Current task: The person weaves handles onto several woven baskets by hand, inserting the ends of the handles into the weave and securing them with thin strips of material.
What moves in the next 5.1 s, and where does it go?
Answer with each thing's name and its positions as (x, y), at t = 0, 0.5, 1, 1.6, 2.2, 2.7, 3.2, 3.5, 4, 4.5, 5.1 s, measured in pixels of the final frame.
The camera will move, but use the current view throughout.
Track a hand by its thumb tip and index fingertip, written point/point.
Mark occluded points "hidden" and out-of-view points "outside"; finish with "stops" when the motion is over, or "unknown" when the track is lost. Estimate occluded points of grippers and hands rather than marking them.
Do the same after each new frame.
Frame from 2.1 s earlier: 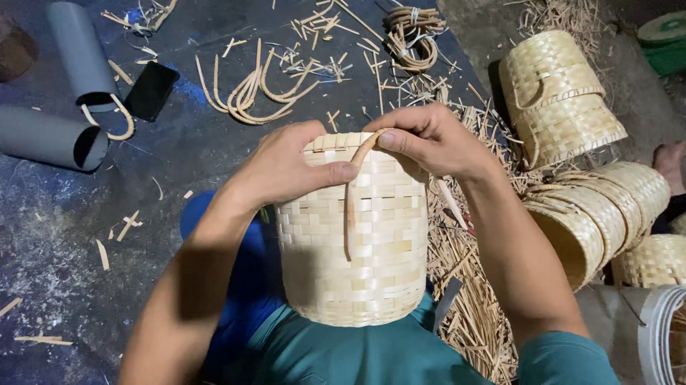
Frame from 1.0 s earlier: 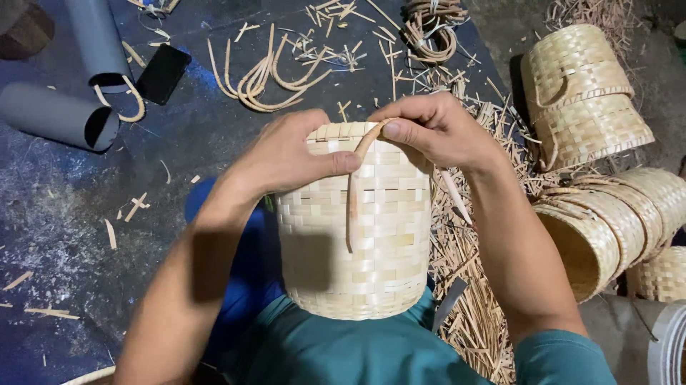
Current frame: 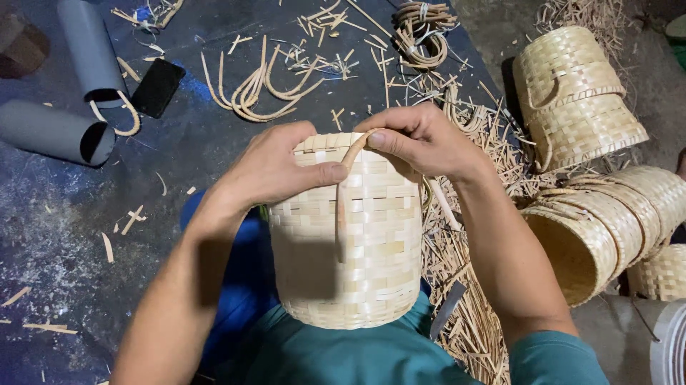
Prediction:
woven bamboo basket: (346, 231) (345, 228) (350, 230) (344, 234) (344, 234) (346, 236) (349, 237) (349, 237) (361, 235) (353, 229) (360, 232)
U-shaped rattan handle: (366, 137) (365, 134) (370, 136) (406, 98) (402, 87) (393, 99) (390, 131) (386, 147) (372, 135) (361, 120) (361, 125)
left hand: (340, 175)/(317, 156) (338, 173)/(317, 150) (340, 177)/(322, 149) (352, 168)/(320, 154) (352, 161)/(305, 162) (357, 168)/(326, 161) (357, 145)/(325, 161) (358, 143)/(331, 156) (357, 131)/(353, 143) (318, 116)/(318, 129) (320, 118)/(315, 143)
right hand: (373, 138)/(357, 136) (375, 135)/(359, 129) (378, 137)/(363, 132) (417, 97)/(408, 85) (418, 82)/(413, 68) (405, 101)/(398, 90) (407, 133)/(396, 122) (400, 147)/(390, 136) (390, 142)/(377, 131) (396, 186)/(377, 131) (388, 174)/(390, 150)

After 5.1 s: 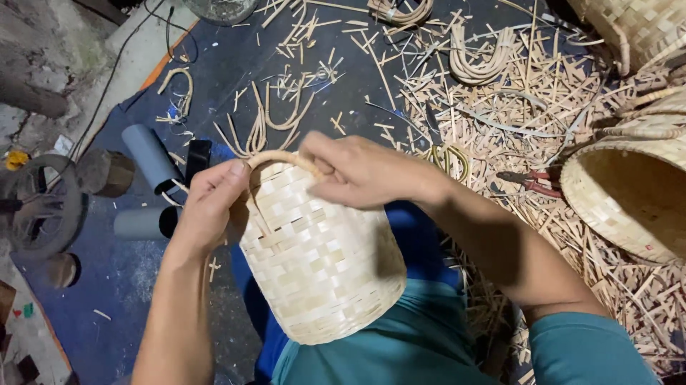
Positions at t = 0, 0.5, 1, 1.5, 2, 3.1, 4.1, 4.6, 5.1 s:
woven bamboo basket: (319, 252) (308, 264) (298, 263) (317, 252) (327, 255) (270, 227) (290, 256) (289, 258) (287, 239)
U-shaped rattan handle: (277, 156) (243, 169) (209, 181) (243, 173) (258, 176) hidden (269, 202) (263, 211) (254, 152)
left hand: (242, 167)/(256, 187) (214, 171)/(252, 172) (193, 174)/(240, 171) (223, 162)/(261, 169) (237, 166)/(263, 184) unknown
right hand: (312, 192)/(311, 166) (259, 180)/(274, 166) (227, 187)/(238, 172) (269, 183)/(285, 175) (279, 187)/(299, 181) (300, 188)/(296, 146) (267, 190)/(265, 187) (262, 204)/(264, 200) (329, 151)/(315, 120)

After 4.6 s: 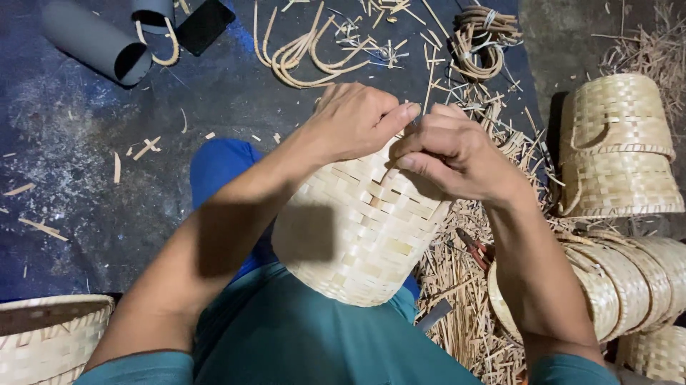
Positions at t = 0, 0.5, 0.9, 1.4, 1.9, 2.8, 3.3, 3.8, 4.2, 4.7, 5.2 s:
woven bamboo basket: (361, 222) (369, 203) (432, 208) (429, 205) (434, 214) (424, 207) (429, 218) (432, 221) (433, 221) (435, 218) (438, 207)
U-shaped rattan handle: (392, 168) (407, 107) (358, 167) (360, 167) (380, 179) (378, 145) (380, 170) (381, 178) (382, 182) (386, 182) (383, 157)
left hand: (412, 108)/(377, 127) (350, 94)/(338, 112) (330, 178)/(349, 183) (373, 173)/(369, 163) (394, 186)/(384, 186) (392, 154)/(388, 140) (403, 203)/(389, 146) (399, 182)/(374, 183) (402, 189)/(369, 187) (401, 188)/(370, 194) (390, 189)/(358, 181)
right hand: (401, 162)/(399, 158) (481, 161)/(482, 126) (514, 209)/(496, 180) (496, 198)/(481, 169) (496, 200)/(481, 175) (490, 162)/(466, 153) (493, 181)/(472, 162) (501, 200)/(479, 174) (497, 204)/(483, 177) (496, 205)/(481, 179) (508, 191)/(485, 172)

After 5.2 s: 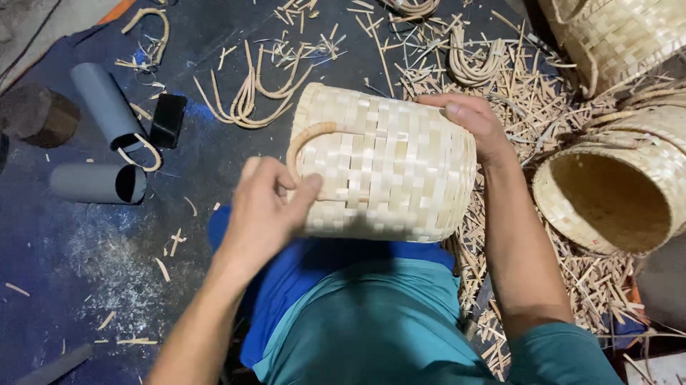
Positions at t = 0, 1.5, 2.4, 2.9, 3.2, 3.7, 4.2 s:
woven bamboo basket: (382, 166) (383, 162) (383, 158) (399, 165) (386, 172) (371, 168) (370, 164)
U-shaped rattan handle: (293, 153) (296, 160) (296, 144) (314, 160) (310, 162) (304, 169) (306, 156)
left hand: (314, 178)/(285, 185) (302, 178)/(304, 148) (313, 147)/(296, 157) (326, 174)/(336, 144) (339, 193)/(354, 150) (330, 193)/(343, 143) (329, 197)/(349, 155)
right hand: (448, 112)/(423, 103) (461, 116)/(431, 104) (457, 107)/(431, 100) (471, 110)/(454, 99) (393, 191)/(385, 150) (363, 187)/(366, 148) (372, 170)/(376, 134)

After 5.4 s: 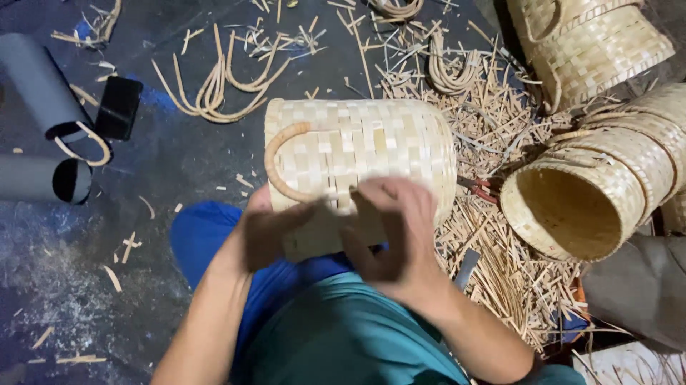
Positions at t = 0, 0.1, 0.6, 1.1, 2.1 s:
U-shaped rattan handle: (270, 158) (265, 154) (271, 153) (268, 153) (290, 188)
left hand: (311, 204)/(323, 169) (308, 202)/(323, 170) (311, 205)/(327, 171) (312, 206)/(326, 171) (324, 233)/(333, 222)
right hand: (345, 229)/(362, 187) (347, 253)/(351, 204) (345, 257)/(349, 204) (348, 258)/(347, 203) (429, 235)/(435, 202)

